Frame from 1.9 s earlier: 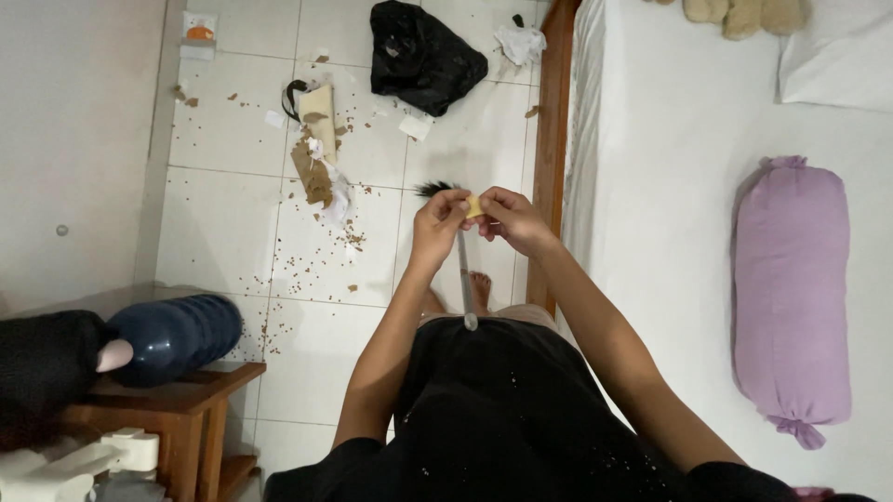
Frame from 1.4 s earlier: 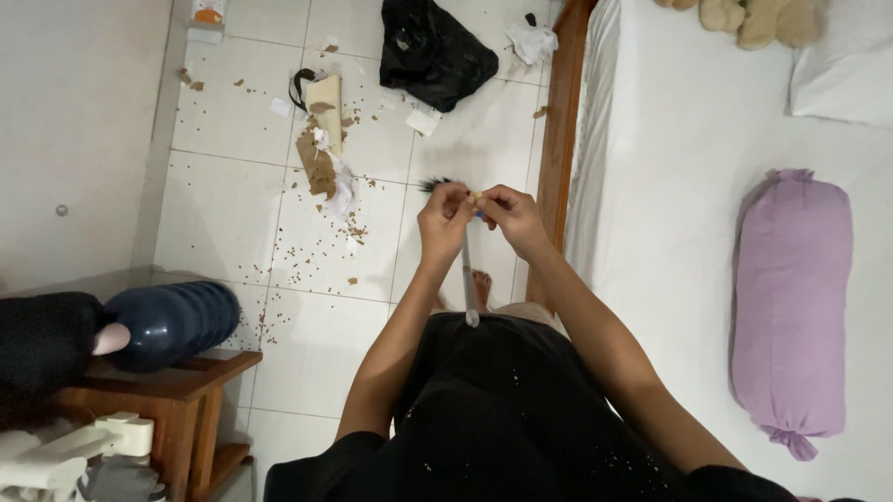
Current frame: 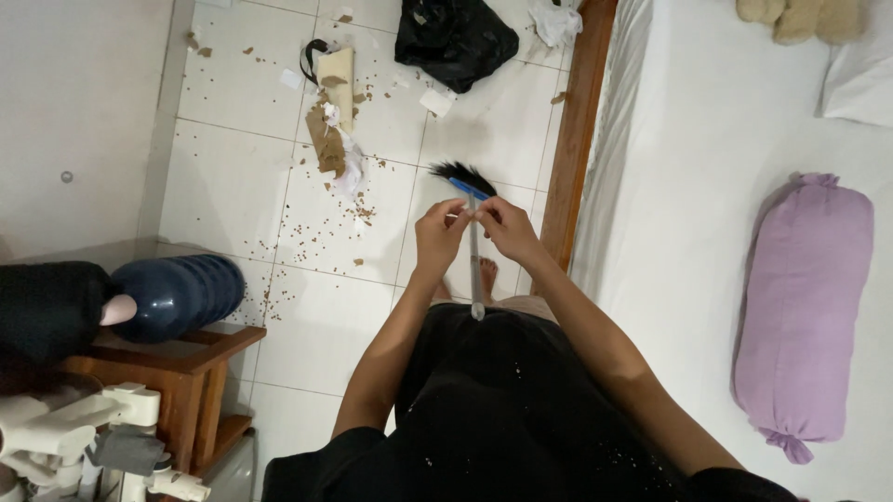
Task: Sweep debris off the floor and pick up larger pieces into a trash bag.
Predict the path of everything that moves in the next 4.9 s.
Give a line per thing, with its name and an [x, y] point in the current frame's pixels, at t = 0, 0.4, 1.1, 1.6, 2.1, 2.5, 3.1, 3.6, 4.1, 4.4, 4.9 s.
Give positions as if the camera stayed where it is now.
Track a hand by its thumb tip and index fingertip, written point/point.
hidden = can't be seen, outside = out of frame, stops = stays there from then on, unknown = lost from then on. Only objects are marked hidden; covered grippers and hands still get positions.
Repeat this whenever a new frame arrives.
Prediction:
broom with blue head and grey handle: [474, 243] [474, 243] [468, 250] [491, 243] [369, 352] [394, 244] [420, 267] [438, 255] [407, 219] [334, 375] [330, 341]
left hand: [470, 210]/[463, 203] [474, 212]/[473, 203] [396, 194]/[388, 182] [398, 250]/[397, 245] [374, 327]/[372, 325] [381, 362]/[383, 362] [416, 331]/[413, 329] [445, 339]/[445, 340] [426, 330]/[424, 328] [398, 363]/[396, 360] [375, 440]/[376, 437]
right hand: [476, 212]/[477, 214] [487, 210]/[478, 205] [459, 290]/[458, 287] [524, 310]/[534, 286] [411, 351]/[426, 348] [434, 239]/[444, 231] [474, 243]/[462, 235] [467, 232]/[468, 223] [466, 201]/[454, 190] [408, 328]/[404, 327] [388, 306]/[374, 311]

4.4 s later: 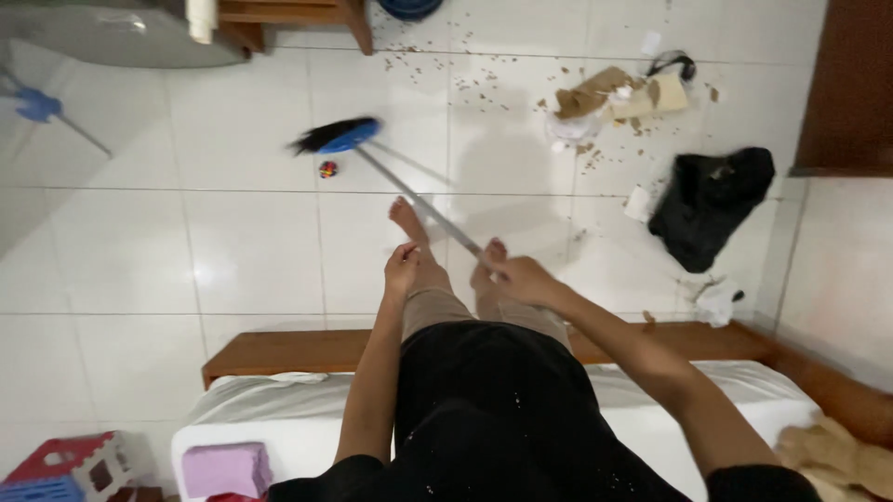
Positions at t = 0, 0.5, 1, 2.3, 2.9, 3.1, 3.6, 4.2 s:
broom with blue head and grey handle: [412, 198] [416, 164] [507, 165] [488, 121] [449, 49] [509, 71] [509, 97] [392, 14]
left hand: [417, 251]/[415, 244] [327, 241]/[326, 238] [373, 191]/[372, 189] [377, 182]/[377, 178] [362, 237]/[360, 235] [376, 210]/[374, 206] [423, 143]/[421, 139] [347, 157]/[348, 155]
right hand: [495, 281]/[486, 270] [487, 236]/[472, 218] [556, 263]/[557, 226] [536, 176]/[532, 167] [522, 57]/[530, 55] [572, 101]/[580, 108] [560, 151]/[552, 148] [410, 46]/[419, 52]

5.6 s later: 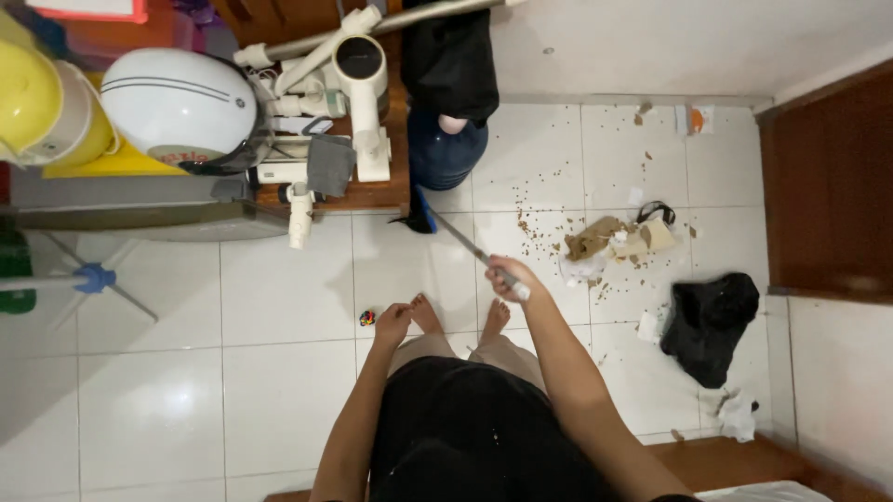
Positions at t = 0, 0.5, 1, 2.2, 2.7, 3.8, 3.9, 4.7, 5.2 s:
broom with blue head and grey handle: [466, 244] [504, 256] [502, 286] [532, 268] [503, 270] [551, 279] [530, 279] [466, 206] [519, 243]
left hand: [413, 307]/[413, 304] [399, 306]/[399, 301] [406, 296]/[406, 294] [393, 307]/[391, 305] [392, 304]/[392, 302] [394, 304]/[392, 301] [391, 303]/[390, 301] [381, 319]/[380, 314] [396, 301]/[397, 297]
right hand: [487, 260]/[485, 255] [528, 286]/[525, 285] [568, 360]/[553, 335] [581, 318]/[568, 298] [568, 333]/[552, 311] [608, 329]/[601, 324] [586, 327]/[574, 326] [500, 196]/[498, 200] [536, 256]/[536, 264]

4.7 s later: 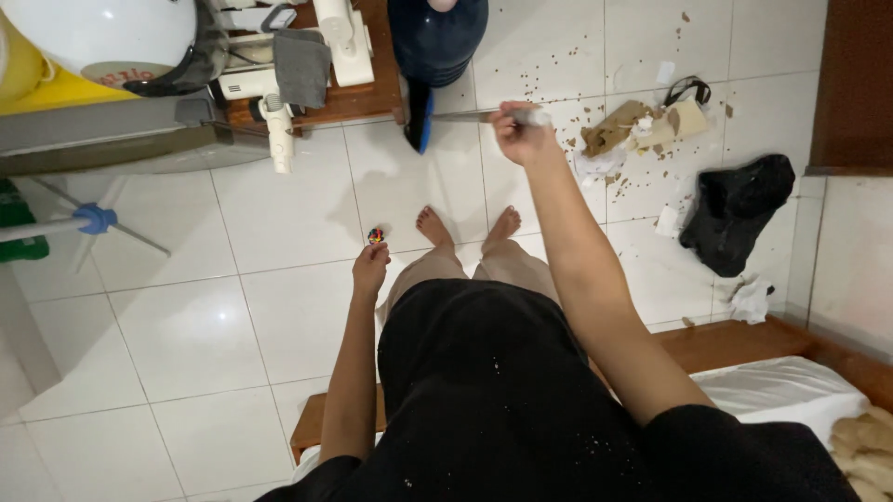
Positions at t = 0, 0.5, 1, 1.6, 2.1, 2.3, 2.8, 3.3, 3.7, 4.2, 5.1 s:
broom with blue head and grey handle: [467, 117] [530, 159] [451, 145] [439, 84] [470, 96] [452, 88] [549, 99] [421, 198] [485, 206] [568, 203] [756, 193]
left hand: [387, 249]/[387, 243] [402, 229]/[402, 224] [484, 181]/[477, 154] [459, 113]/[458, 108] [487, 118]/[484, 119] [470, 126]/[472, 113] [565, 141]/[565, 131] [463, 223]/[460, 197] [440, 238]/[426, 214] [482, 220]/[469, 198] [607, 198]/[601, 184]
right hand: [507, 102]/[505, 107] [550, 174]/[550, 181] [466, 164]/[475, 170] [462, 120]/[464, 119] [475, 155]/[479, 154] [491, 124]/[484, 122] [582, 166]/[564, 135] [487, 233]/[477, 213] [528, 245]/[525, 239] [592, 279]/[598, 258] [783, 243]/[769, 229]

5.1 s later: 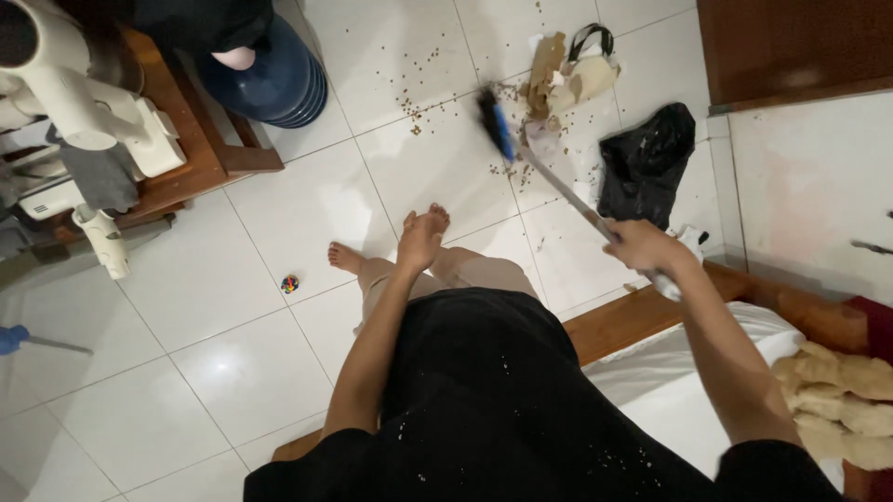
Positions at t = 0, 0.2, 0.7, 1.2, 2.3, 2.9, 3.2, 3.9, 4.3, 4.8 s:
broom with blue head and grey handle: [575, 201] [527, 215] [478, 180] [545, 160] [517, 71] [518, 33] [635, 6] outside outside outside
left hand: [440, 234]/[437, 218] [432, 232]/[422, 216] [430, 232]/[423, 216] [420, 201]/[413, 187] [380, 136]/[374, 129] [423, 108]/[411, 102] [457, 62]/[446, 55] [390, 89]/[383, 84] [376, 61]/[369, 55] [399, 41]/[392, 37]
right hand: [605, 250]/[599, 233] [586, 267]/[573, 246] [519, 226]/[514, 215] [607, 212]/[598, 192] [565, 126]/[562, 112] [569, 63]/[566, 61] [687, 44]/[683, 35] [367, 4]/[366, 16] [529, 17]/[527, 6] [590, 30]/[583, 24]

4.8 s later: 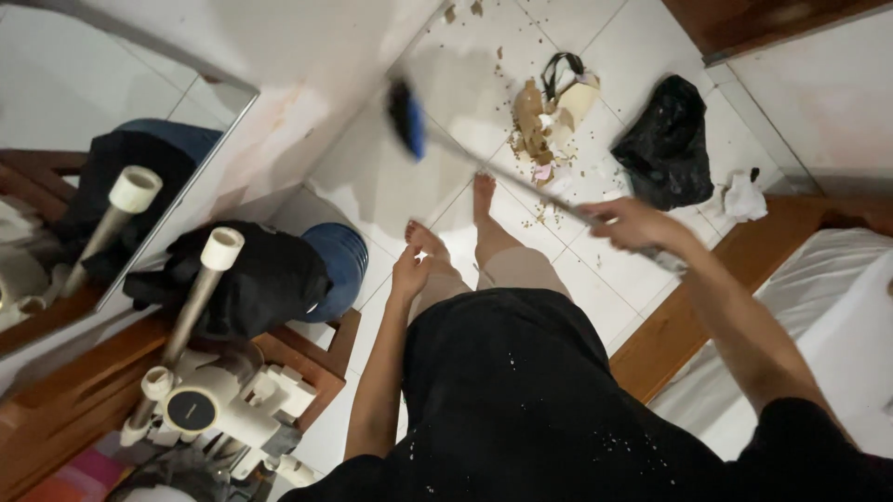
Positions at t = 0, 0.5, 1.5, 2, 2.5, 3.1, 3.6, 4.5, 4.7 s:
broom with blue head and grey handle: [530, 190] [549, 165] [650, 98] [600, 89] outside [615, 12] outside [608, 73] [579, 195]
left hand: [430, 256]/[420, 246] [460, 210]/[449, 202] [523, 159]/[507, 150] [536, 133]/[518, 124] [555, 58]/[528, 68] [507, 7]/[497, 10] outside [588, 134]/[570, 103] [576, 227]/[568, 207]
right hand: [594, 228]/[581, 208] [599, 212]/[587, 204] [689, 154]/[682, 139] [623, 145]/[618, 132] [658, 23]/[654, 31] [631, 67]/[624, 84] [592, 32]/[582, 37] [611, 139]/[595, 136] [596, 259]/[573, 252]

